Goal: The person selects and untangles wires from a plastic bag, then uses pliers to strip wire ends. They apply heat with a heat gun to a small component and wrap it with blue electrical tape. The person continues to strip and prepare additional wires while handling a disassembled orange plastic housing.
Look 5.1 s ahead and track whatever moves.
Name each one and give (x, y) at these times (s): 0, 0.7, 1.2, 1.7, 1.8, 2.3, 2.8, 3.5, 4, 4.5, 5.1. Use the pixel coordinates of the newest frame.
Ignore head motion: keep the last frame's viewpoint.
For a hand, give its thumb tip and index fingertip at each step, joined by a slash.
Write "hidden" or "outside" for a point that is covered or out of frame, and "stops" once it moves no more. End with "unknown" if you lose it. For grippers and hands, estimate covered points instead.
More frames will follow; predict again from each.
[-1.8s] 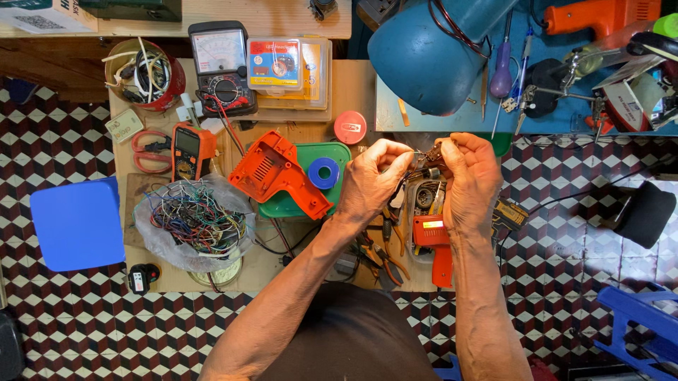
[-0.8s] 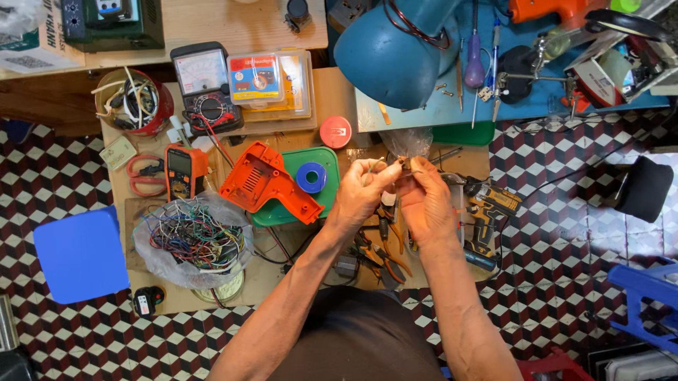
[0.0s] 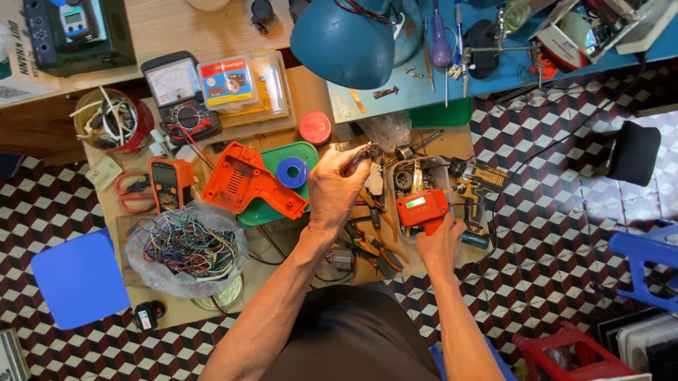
red soldering gun: (423, 210) (457, 224) (427, 203) (421, 197) (421, 196) (424, 199) (423, 201) (431, 202) (432, 201) (434, 203) (437, 206)
small switch component with wires: (360, 157) (349, 148) (354, 150) stops
left hand: (364, 161)/(361, 150) (359, 153)/(358, 151) (354, 159)/(354, 137) stops
right hand: (423, 234)/(448, 214) (420, 227)/(422, 214) (405, 217)/(405, 204) (401, 216)/(401, 214) (402, 215)/(402, 213) (401, 218)/(403, 210) (402, 223)/(408, 208) (404, 221)/(404, 213) (403, 219)/(404, 213) (406, 225)/(414, 210) (405, 222)/(407, 218)

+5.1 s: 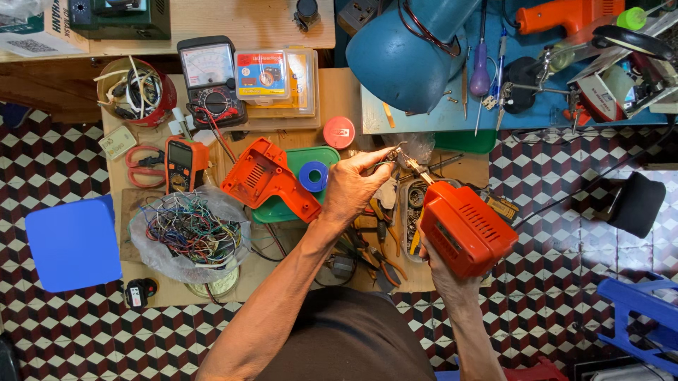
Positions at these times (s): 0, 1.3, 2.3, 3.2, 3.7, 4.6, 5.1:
red soldering gun: (465, 228) (487, 223) (471, 230) (445, 220) stops
small switch component with wires: (389, 157) (387, 161) (387, 157) (389, 173) (390, 172) (384, 193) (373, 196)
left hand: (390, 167)/(390, 146) (391, 170)/(390, 156) (386, 169)/(383, 160) (389, 181)/(382, 173) (384, 186)/(385, 169) (357, 183)/(363, 172) (349, 192)/(358, 181)
right hand: (423, 237)/(424, 233) (435, 224)/(437, 213) (448, 239)/(465, 228) (393, 185)/(399, 170) (397, 179)/(396, 168) (401, 196)/(389, 183) (391, 193)/(381, 186)

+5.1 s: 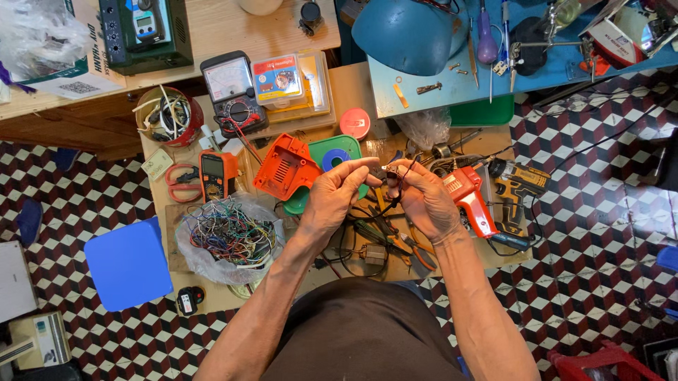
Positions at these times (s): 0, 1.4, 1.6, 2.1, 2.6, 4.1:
small switch component with wires: (390, 175) (380, 177) (379, 179) (378, 182) (377, 185) (391, 183)
left hand: (365, 172)/(373, 162) (365, 178)/(370, 175) (365, 179)/(368, 177) (365, 182)/(368, 180) (365, 185)/(366, 181) (373, 184)/(378, 187)
right hand: (406, 170)/(396, 165) (394, 181)/(386, 169) (391, 184)/(384, 171) (389, 191)/(383, 178) (388, 194)/(383, 181) (407, 173)/(399, 164)

